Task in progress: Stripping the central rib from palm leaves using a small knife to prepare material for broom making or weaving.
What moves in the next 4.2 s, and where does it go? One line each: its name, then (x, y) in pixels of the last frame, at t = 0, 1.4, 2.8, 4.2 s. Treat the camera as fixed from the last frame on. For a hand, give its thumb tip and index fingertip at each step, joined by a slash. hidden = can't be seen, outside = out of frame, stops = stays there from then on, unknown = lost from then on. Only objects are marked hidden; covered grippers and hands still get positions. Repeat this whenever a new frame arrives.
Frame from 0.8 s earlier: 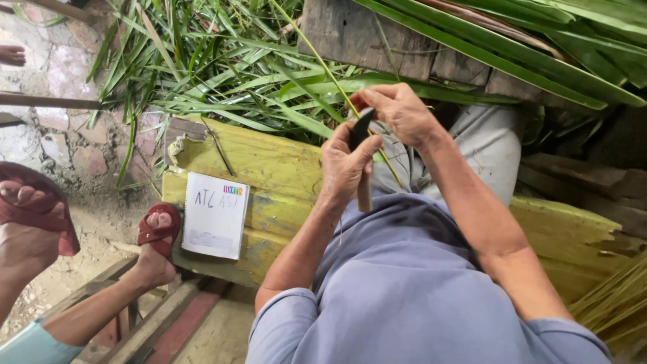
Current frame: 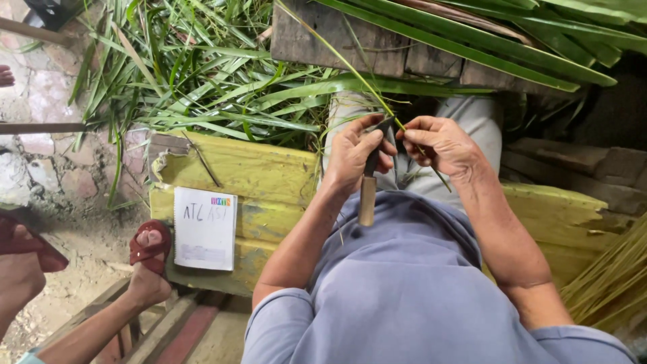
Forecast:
small knife with wooden handle: (370, 172) (376, 186) (297, 129) (382, 190)
thin palm leaf rib: (362, 80) (368, 69) (399, 117) (362, 82)
left hand: (377, 131)/(378, 120) (397, 145)/(403, 130) (288, 79)/(287, 69) (404, 147)/(408, 135)
right hand: (409, 133)/(408, 129) (424, 143)/(419, 145) (481, 167)/(471, 171) (418, 149)/(418, 146)

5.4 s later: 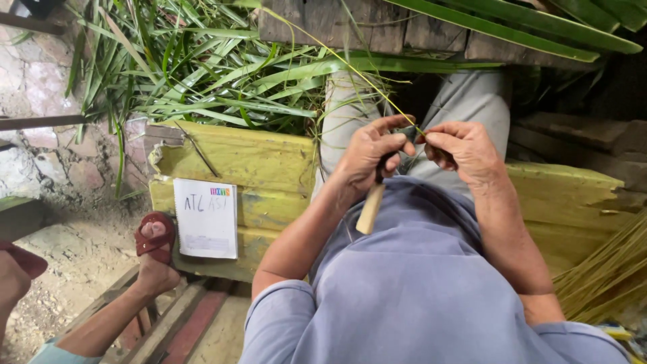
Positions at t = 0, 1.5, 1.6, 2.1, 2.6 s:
small knife with wooden handle: (380, 180) (383, 170) (379, 167) (363, 152) (318, 124)
thin palm leaf rib: (349, 66) (398, 121) (399, 124) (407, 130) (409, 134)
left hand: (399, 134)/(402, 117) (389, 124)/(383, 112) (385, 123)/(381, 111) (367, 106)/(362, 99) (308, 79)/(304, 70)
right hand: (433, 137)/(430, 136) (424, 147)/(422, 141) (427, 151)/(424, 146) (447, 167)/(443, 162) (486, 184)/(481, 177)

